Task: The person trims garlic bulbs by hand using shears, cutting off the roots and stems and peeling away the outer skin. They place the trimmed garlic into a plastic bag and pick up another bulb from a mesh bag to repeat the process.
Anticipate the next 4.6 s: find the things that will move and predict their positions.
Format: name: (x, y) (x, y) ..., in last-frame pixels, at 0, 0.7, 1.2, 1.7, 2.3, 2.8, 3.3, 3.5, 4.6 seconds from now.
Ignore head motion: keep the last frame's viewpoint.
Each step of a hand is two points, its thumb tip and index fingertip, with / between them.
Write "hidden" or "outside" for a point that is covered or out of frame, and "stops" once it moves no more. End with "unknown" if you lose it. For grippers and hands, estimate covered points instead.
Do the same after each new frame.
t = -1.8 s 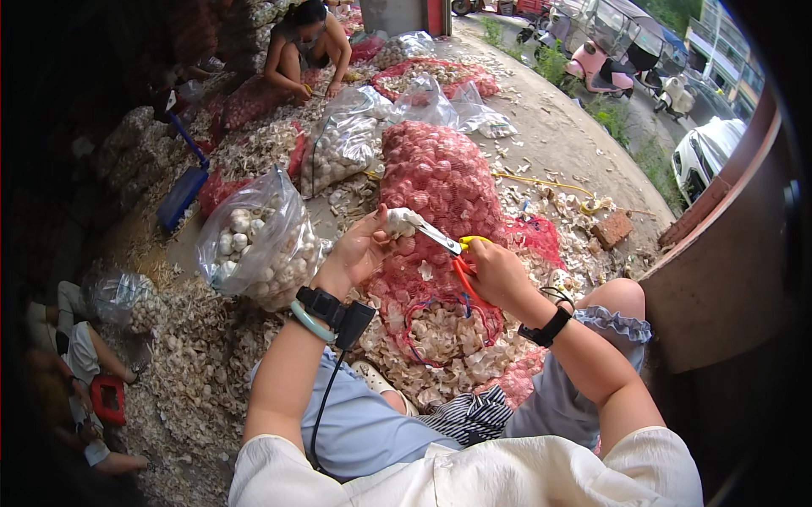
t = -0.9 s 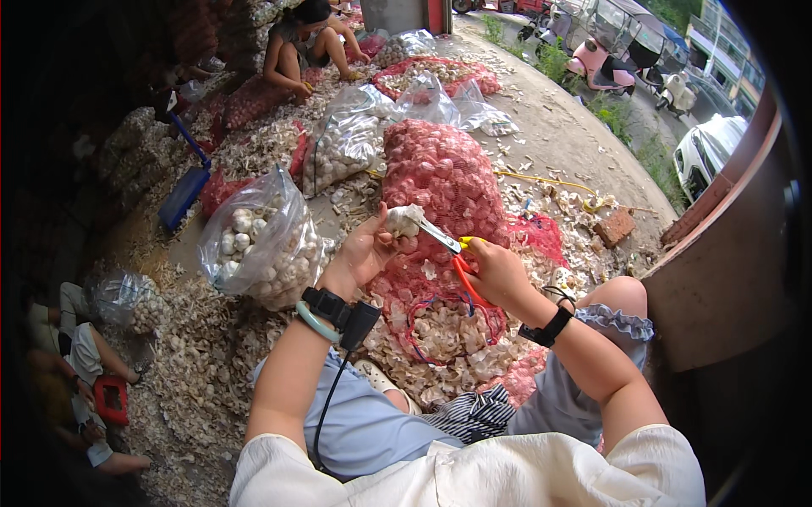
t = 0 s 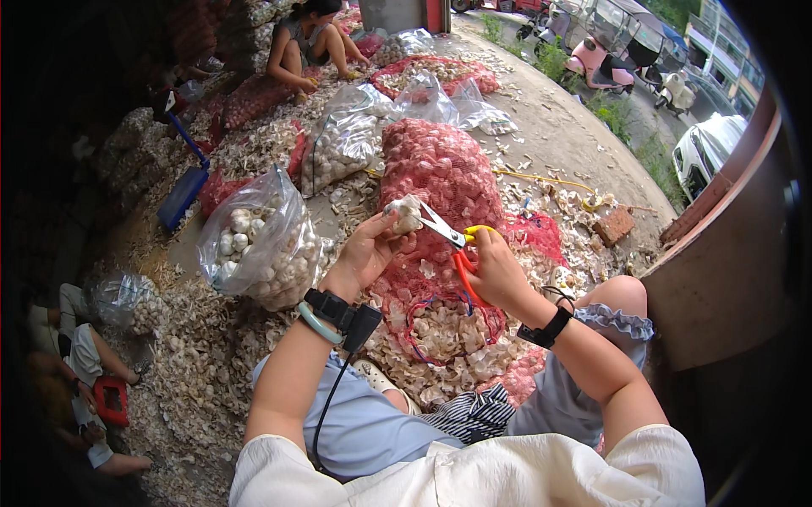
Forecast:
left hand: (392, 210)/(405, 210) (398, 232)/(407, 218) (399, 227)/(405, 213) (396, 216)/(408, 210) stops

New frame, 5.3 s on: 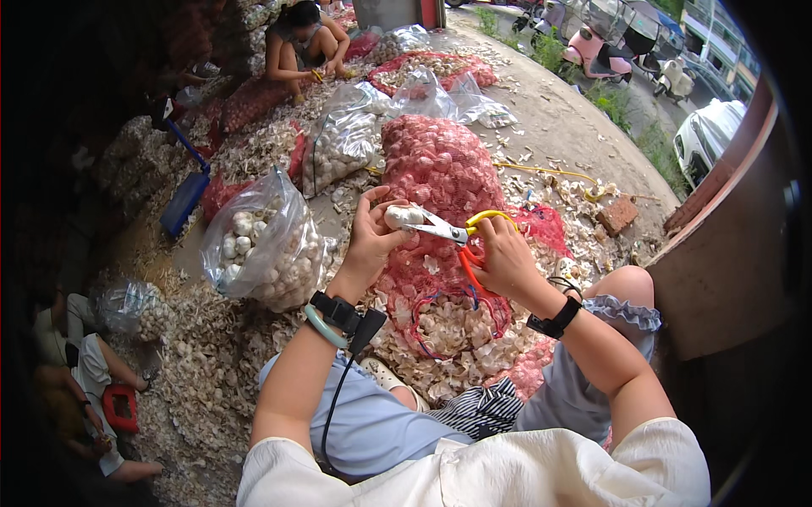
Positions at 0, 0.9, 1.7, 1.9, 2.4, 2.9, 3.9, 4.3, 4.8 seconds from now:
right hand: (469, 256)/(477, 222) (466, 253)/(478, 226) (469, 252)/(477, 232) (466, 256)/(479, 226) (460, 259)/(470, 229) (469, 255)/(474, 236) (464, 257)/(480, 228) (462, 259)/(474, 238) (456, 263)/(471, 235)

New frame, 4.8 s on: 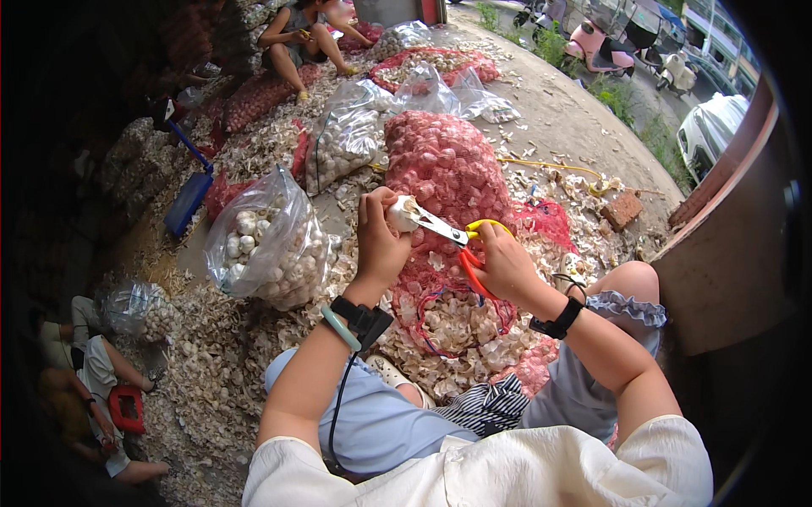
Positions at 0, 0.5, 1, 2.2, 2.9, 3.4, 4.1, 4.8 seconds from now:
shears with red and yellow handles: (461, 238) (461, 235) (468, 231) (466, 232) (478, 224) (483, 246) (486, 260) (501, 315)
small white garlic bulb: (403, 214) (407, 218) (400, 203) (407, 216) (412, 221) (415, 266) hidden hidden
left hand: (408, 222)/(391, 194) (412, 226)/(392, 198) (384, 201)/(398, 193) (390, 199)/(402, 209) (402, 213)/(405, 203) (420, 287)/(418, 266) (321, 235)/(291, 219) (421, 313)/(412, 289)
right hand: (461, 259)/(475, 231) (468, 254)/(479, 241) (468, 253)/(481, 221) (472, 248)/(485, 222) (471, 250)/(487, 226) (489, 257)/(500, 257) (491, 270)/(504, 269) (488, 328)/(489, 318)

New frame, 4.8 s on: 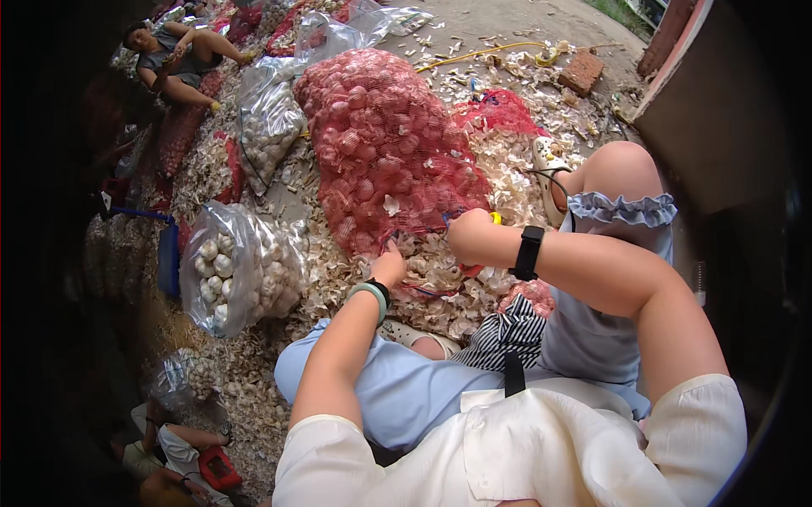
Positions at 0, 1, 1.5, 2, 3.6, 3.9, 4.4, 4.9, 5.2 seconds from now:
shears with red and yellow handles: (480, 241) (470, 261) (507, 247) (484, 244) (390, 179) (386, 192) (404, 162) (397, 175) (396, 182)
large white garlic bulb: hidden hidden hidden (406, 207) (338, 184) (335, 188) (326, 181) stops
left hand: (406, 262)/(388, 242) (399, 198)/(391, 202) (408, 185)/(397, 190) (408, 204)/(407, 206) (299, 172)/(332, 164) (307, 173)/(337, 171) (296, 175)/(325, 168) (298, 175)/(326, 162) (304, 175)/(318, 165)
right hand: (469, 261)/(468, 249) (483, 293)/(491, 289) (492, 277)/(486, 268) (477, 249)/(472, 239) (385, 217)/(406, 176) (380, 210)/(415, 208) (387, 198)/(413, 160) (397, 214)/(413, 162) (397, 215)/(419, 172)

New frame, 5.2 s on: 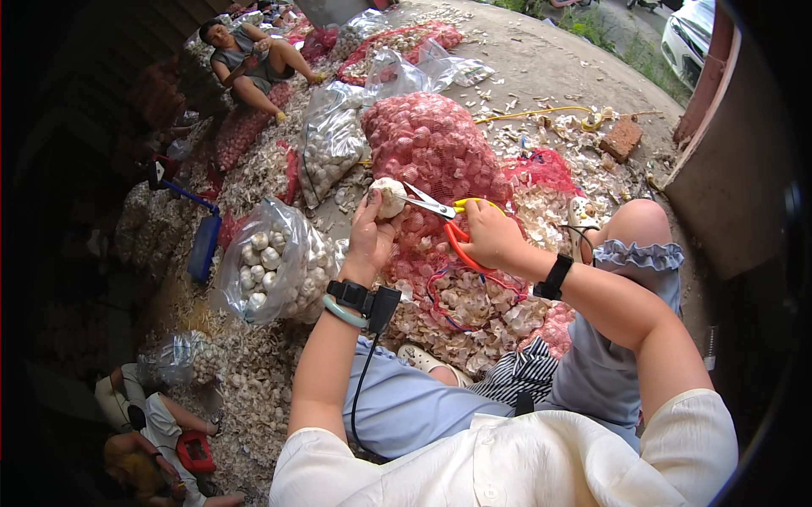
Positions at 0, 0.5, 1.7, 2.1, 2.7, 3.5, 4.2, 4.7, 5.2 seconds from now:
shears with red and yellow handles: (449, 213) (451, 218) (453, 209) (452, 208) (453, 209) (456, 209) (443, 215) (450, 202) (460, 171)
large white garlic bulb: (387, 198) (387, 193) (386, 198) (385, 201) (390, 211) (393, 203) (380, 211) (379, 199) (434, 207)
left hand: (373, 190)/(385, 185) (379, 191)/(385, 182) (398, 198)/(381, 186) (390, 193)/(383, 186) (391, 196)/(383, 201) (388, 188)/(379, 199) (374, 192)/(371, 203) (358, 190)/(373, 192) (427, 203)/(426, 185)
right hand: (446, 241)/(469, 209) (449, 239)/(474, 228) (461, 228)/(466, 201) (461, 229)/(466, 197) (464, 222)/(472, 201) (471, 225)/(473, 194) (464, 228)/(462, 205) (452, 220)/(468, 208) (437, 219)/(453, 195)

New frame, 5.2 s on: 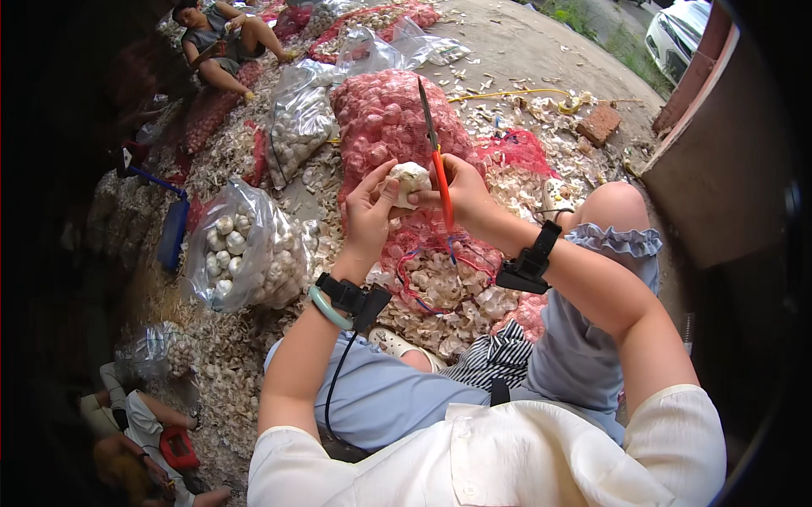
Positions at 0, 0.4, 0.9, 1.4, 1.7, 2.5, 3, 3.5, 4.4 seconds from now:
shears with red and yellow handles: (435, 148) (451, 143) (453, 146) (466, 141) (457, 127) (433, 151) (458, 145) (439, 156) (449, 148)
large white garlic bulb: (407, 185) (411, 182) (404, 184) (422, 188) (405, 182) (414, 188) (427, 193) (411, 195) (395, 175)
left hand: (400, 181)/(398, 162) (390, 173)/(397, 160) (413, 196)/(394, 162) (425, 207)/(407, 165) (395, 185)/(391, 154) (398, 184)/(407, 159) (414, 189)/(425, 172) (378, 175)/(391, 177) (409, 192)/(380, 151)
right hand: (410, 198)/(427, 173) (423, 184)/(436, 172) (416, 187)/(432, 171) (433, 162)/(444, 163) (431, 161)/(453, 149) (412, 189)/(430, 166) (432, 157)/(438, 166) (411, 188)/(425, 181) (415, 182)/(444, 155)

